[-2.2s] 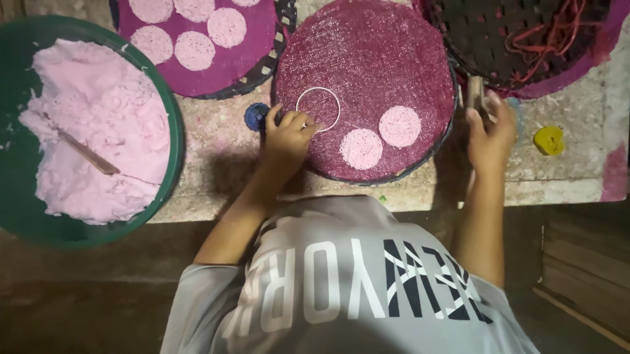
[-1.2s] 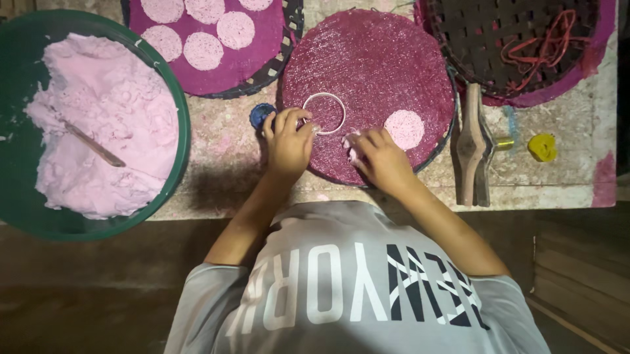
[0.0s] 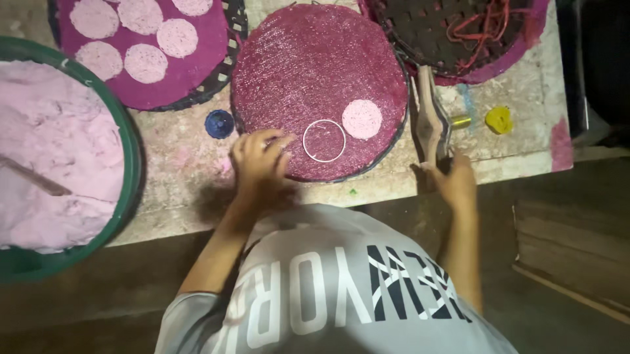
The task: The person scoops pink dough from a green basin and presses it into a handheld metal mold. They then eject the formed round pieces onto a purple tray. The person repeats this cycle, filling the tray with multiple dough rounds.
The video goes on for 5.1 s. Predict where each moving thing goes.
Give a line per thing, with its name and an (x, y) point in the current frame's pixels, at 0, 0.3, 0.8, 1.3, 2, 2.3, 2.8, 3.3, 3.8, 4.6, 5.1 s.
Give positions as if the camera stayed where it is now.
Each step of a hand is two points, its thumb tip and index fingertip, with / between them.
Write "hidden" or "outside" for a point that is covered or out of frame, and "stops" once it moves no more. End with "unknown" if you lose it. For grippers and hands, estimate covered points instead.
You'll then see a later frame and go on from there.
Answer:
wooden dough press with brass barrel: (432, 123) (461, 125) (247, 124) (203, 188) (190, 121) (244, 136) (258, 162) (183, 140) (192, 204) (181, 186) (191, 203)
left hand: (286, 155)/(292, 137) (172, 196)/(166, 181) outside outside (48, 216)/outside (69, 167)/outside outside outside (27, 144)/outside (41, 209)/outside (32, 278)/(16, 228)
right hand: (425, 164)/(454, 146) (449, 164)/(474, 152) (265, 177)/(283, 130) (205, 223)/(241, 173) (192, 189)/(229, 143) (235, 189)/(277, 149) (244, 210)/(291, 167) (188, 207)/(231, 152) (186, 253)/(240, 192) (179, 246)/(226, 190) (185, 245)/(237, 184)

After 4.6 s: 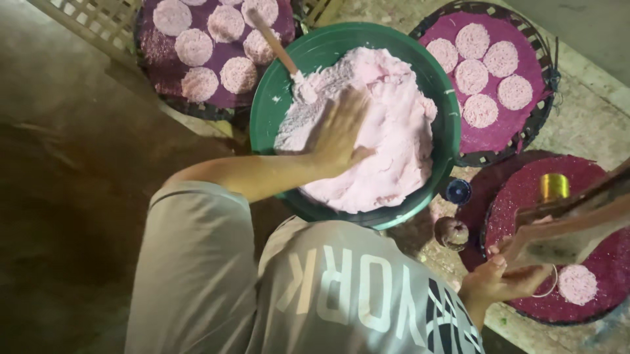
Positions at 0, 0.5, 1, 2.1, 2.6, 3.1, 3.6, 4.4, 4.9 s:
wooden dough press with brass barrel: (566, 224) (582, 244) (591, 259) (590, 229) outside (566, 241) (505, 331) (230, 80) (276, 87)
wooden-handled knife: (278, 49) (278, 49) (278, 49) (278, 49) (278, 49) (278, 49) (278, 49) (315, 77) (338, 95)
left hand: (370, 148)/(363, 99) (331, 186)/(364, 151) (368, 178)/(400, 149) (387, 100)/(391, 64) (349, 101)/(347, 65) (585, 281)/(597, 258) (495, 293)/(491, 277) (265, 103)/(262, 93) (294, 110)/(299, 94)
right hand: (504, 256)/(546, 242) (527, 262)/(582, 249) (531, 277)/(569, 271) (540, 271)/(541, 240) outside/(615, 273) (593, 294)/(614, 272) outside/(561, 329) (329, 75)/(335, 65) (357, 121)/(351, 103)

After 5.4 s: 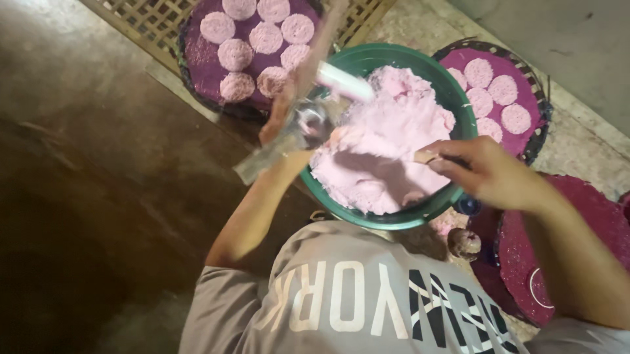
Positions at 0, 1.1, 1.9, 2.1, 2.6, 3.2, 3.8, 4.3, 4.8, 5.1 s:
wooden dough press with brass barrel: (307, 113) (333, 109) (348, 64) (349, 87) (349, 73) (594, 274) outside (616, 288) (587, 273) (595, 258)
wooden-handled knife: (425, 157) (415, 140) (383, 150) (451, 84) (399, 134) (395, 150) stops
left hand: (329, 121)/(323, 107) (350, 130)/(342, 87) (384, 91)/(335, 12) (376, 115)/(348, 34) (357, 117)/(362, 103) (520, 250)/(534, 233) outside (573, 196)/(589, 210) (540, 191)/(549, 203) (558, 182)/(571, 194)
right hand: (435, 171)/(419, 163) (458, 164)/(444, 150) (396, 157)/(392, 134) (465, 118)/(466, 83) (413, 145)/(403, 119) outside outside/(628, 336) outside/(607, 339) (621, 305)/(595, 343) (627, 294)/(599, 308)

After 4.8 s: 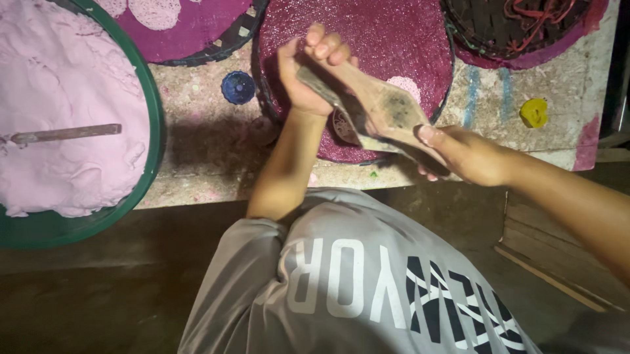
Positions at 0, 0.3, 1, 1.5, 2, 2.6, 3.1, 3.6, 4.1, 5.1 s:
wooden dough press with brass barrel: (384, 113) (385, 90) (382, 88) (389, 88) (440, 85) (509, 119) (502, 130) (497, 128) (439, 90) (347, 58)
white ring mold: (349, 125) (349, 125) (349, 125) (349, 125) (349, 125) (365, 121) (366, 123) (351, 98) (323, 93) (323, 93)
left hand: (294, 37)/(308, 51) (303, 9)/(323, 21) (307, 5)/(324, 19) (309, 1)/(341, 3) (332, 108)/(345, 101) (349, 107)/(347, 103) (354, 151)/(360, 86) (346, 132)/(331, 55) (338, 108)/(312, 38) (237, 3)/(270, 19)
right hand: (425, 128)/(423, 171) (424, 115)/(417, 133) (420, 116)/(421, 148) (426, 120)/(415, 140) (467, 138)/(430, 127) (499, 184)/(469, 155) (492, 187)/(461, 169) (488, 188)/(467, 152) (454, 153)/(421, 143) (385, 67)/(401, 88)

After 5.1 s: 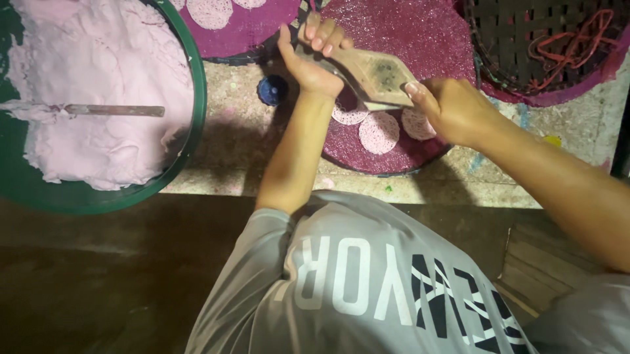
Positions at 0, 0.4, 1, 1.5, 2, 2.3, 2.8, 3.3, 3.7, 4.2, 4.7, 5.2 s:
wooden dough press with brass barrel: (374, 77) (355, 76) (374, 77) (378, 69) (456, 79) (479, 97) (461, 85) (382, 341) (138, 318) outside outside outside
white ring mold: (349, 106) (349, 106) (349, 106) (349, 106) (341, 107) (338, 107) (337, 29) (333, 40) stops
wooden-handled knife: (100, 110) (100, 110) (100, 110) (100, 110) (100, 110) (100, 110) (100, 110) (100, 110) (100, 110) (85, 86) (57, 95) (118, 153)
left hand: (282, 25)/(308, 39) (259, 9)/(290, 31) (284, 1)/(312, 22) (320, 66)/(337, 75) (341, 134)/(336, 55) (340, 134)/(338, 62) (388, 122)/(436, 37) (362, 302)/(366, 287) (188, 343)/(214, 304) outside outside outside
right hand: (408, 86)/(421, 107) (388, 91)/(393, 107) (406, 79)/(409, 98) (419, 93)/(418, 113) (469, 126)/(435, 135) (481, 146)/(445, 148) (464, 169)/(461, 156) outside/(454, 287) (324, 336)/(330, 290) (43, 138)/(33, 117) (36, 126)/(17, 118) (65, 192)/(63, 184)

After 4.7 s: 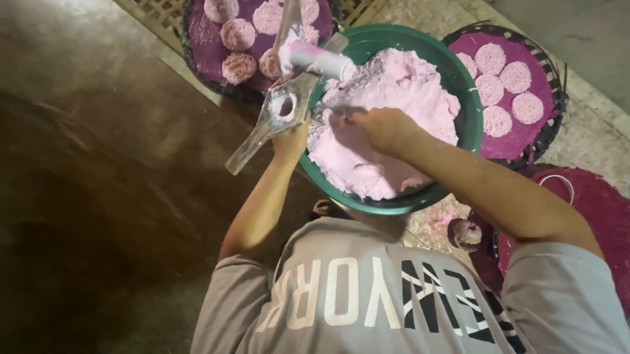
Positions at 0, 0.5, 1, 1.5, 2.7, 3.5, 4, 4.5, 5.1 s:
wooden dough press with brass barrel: (287, 93) (305, 97) (368, 134) (346, 93) (346, 83) (342, 39) (571, 258) outside outside
white ring mold: (556, 191) (556, 191) (556, 191) (556, 191) (556, 191) (556, 191) (556, 191) (556, 191) (551, 207)
wooden-handled knife: (352, 118) (397, 174) (387, 151) (394, 114) (380, 125) (383, 154) (361, 149) stops
left hand: (304, 110)/(306, 94) (319, 100)/(312, 90) (379, 142)/(378, 128) (362, 115)/(357, 99) (357, 102)/(348, 80) (356, 81)/(359, 69) (519, 267)/(541, 258) (601, 311)/(616, 296) (541, 223)/(554, 216)
right hand: (365, 132)/(361, 122) (417, 182)/(402, 175) (412, 168)/(404, 154) (442, 153)/(435, 135) (392, 139)/(392, 107) (401, 146)/(394, 122) outside outside outside

